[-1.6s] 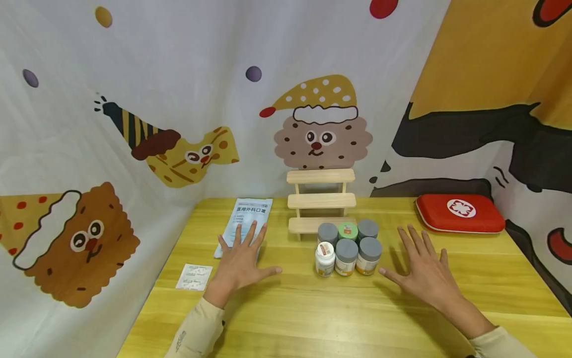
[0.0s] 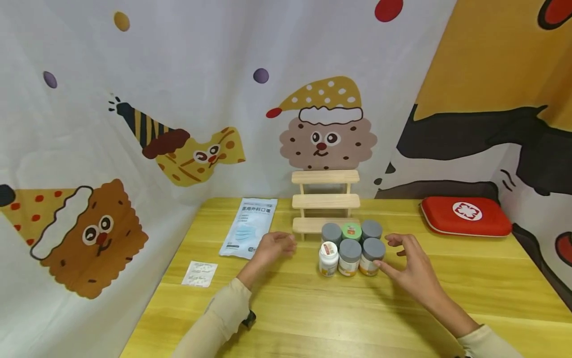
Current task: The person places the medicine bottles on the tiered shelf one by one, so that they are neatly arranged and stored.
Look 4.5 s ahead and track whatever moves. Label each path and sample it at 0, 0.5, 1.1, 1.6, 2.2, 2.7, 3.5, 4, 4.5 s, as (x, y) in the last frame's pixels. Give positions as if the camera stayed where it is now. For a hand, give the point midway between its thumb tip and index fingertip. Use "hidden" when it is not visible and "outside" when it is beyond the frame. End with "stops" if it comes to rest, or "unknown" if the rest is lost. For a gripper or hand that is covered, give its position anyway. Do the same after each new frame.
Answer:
gray-capped medicine bottle with white and orange label: (372, 257) (372, 257) (372, 257) (372, 257) (376, 256) (377, 235) (351, 201) (331, 184) (321, 170)
right hand: (384, 251) (381, 252) (380, 252) (379, 252) (384, 251) (386, 227) (358, 192) (338, 174) (327, 162)

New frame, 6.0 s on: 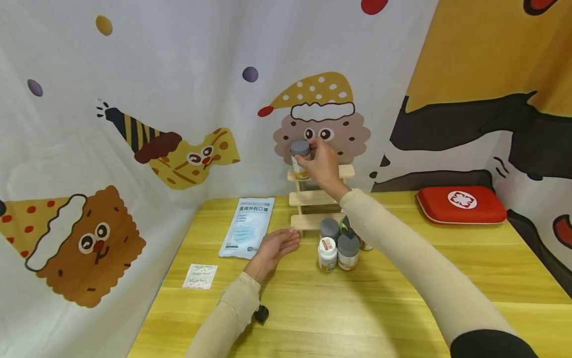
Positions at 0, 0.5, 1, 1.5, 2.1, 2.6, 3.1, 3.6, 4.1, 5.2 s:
right hand: (304, 150) (306, 153) (314, 166) (327, 181) (345, 200) (355, 217) (358, 233) (355, 244) (352, 246) (351, 252)

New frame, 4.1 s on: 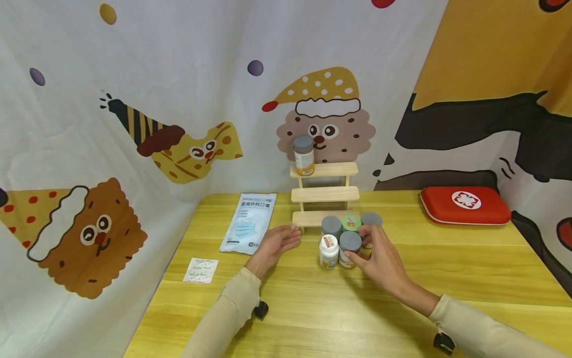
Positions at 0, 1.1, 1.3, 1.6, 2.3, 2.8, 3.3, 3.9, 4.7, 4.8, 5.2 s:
gray-capped medicine bottle with white and orange label: (349, 250) (349, 252) (350, 253) (350, 255) (353, 250) (358, 234) (351, 221) (336, 197) (332, 166) (332, 164) (329, 160)
right hand: (355, 244) (353, 250) (353, 251) (355, 251) (357, 246) (362, 232) (353, 214) (339, 191) (338, 161) (337, 159) (333, 154)

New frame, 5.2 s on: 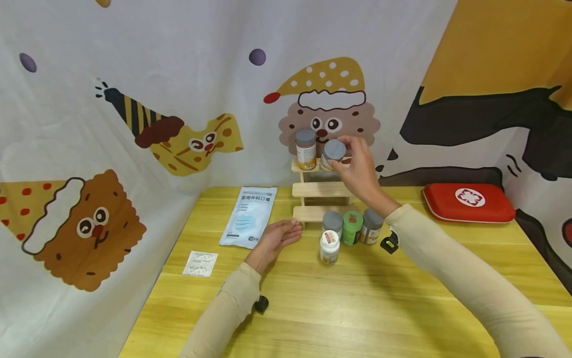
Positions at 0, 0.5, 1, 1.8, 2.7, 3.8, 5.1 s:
right hand: (336, 149) (331, 140) (331, 137) (335, 138) (345, 162) (347, 196) (340, 235)

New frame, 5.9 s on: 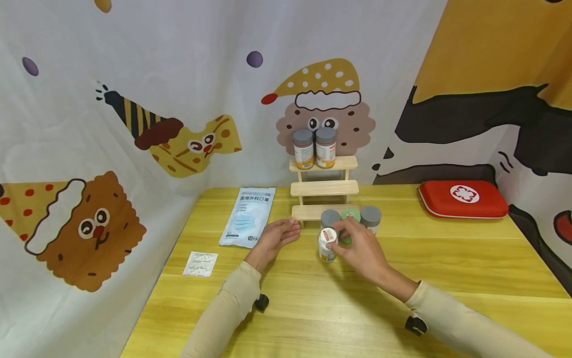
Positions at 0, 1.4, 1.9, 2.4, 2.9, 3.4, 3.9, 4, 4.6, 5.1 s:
small white medicine bottle: (328, 245) (327, 240) (335, 220) (342, 204) (351, 187) (357, 165) (353, 157) (352, 156) (348, 150) (348, 148)
right hand: (332, 238) (331, 233) (341, 215) (349, 197) (358, 181) (364, 159) (360, 151) (358, 150) (354, 142) (353, 137)

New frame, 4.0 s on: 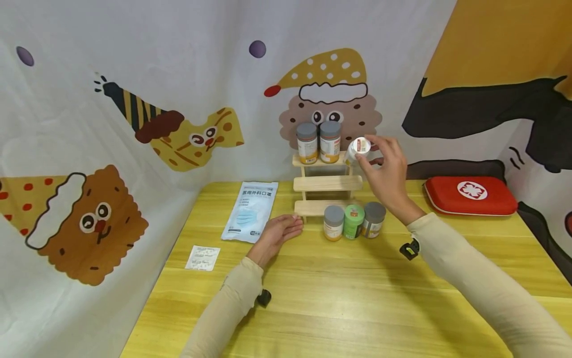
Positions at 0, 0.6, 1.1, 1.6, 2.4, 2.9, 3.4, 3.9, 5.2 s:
small white medicine bottle: (357, 151) (353, 145) stops
right hand: (364, 145) (359, 137) (359, 131) (358, 128) (358, 125) (360, 126) (367, 136) (370, 156) (375, 211)

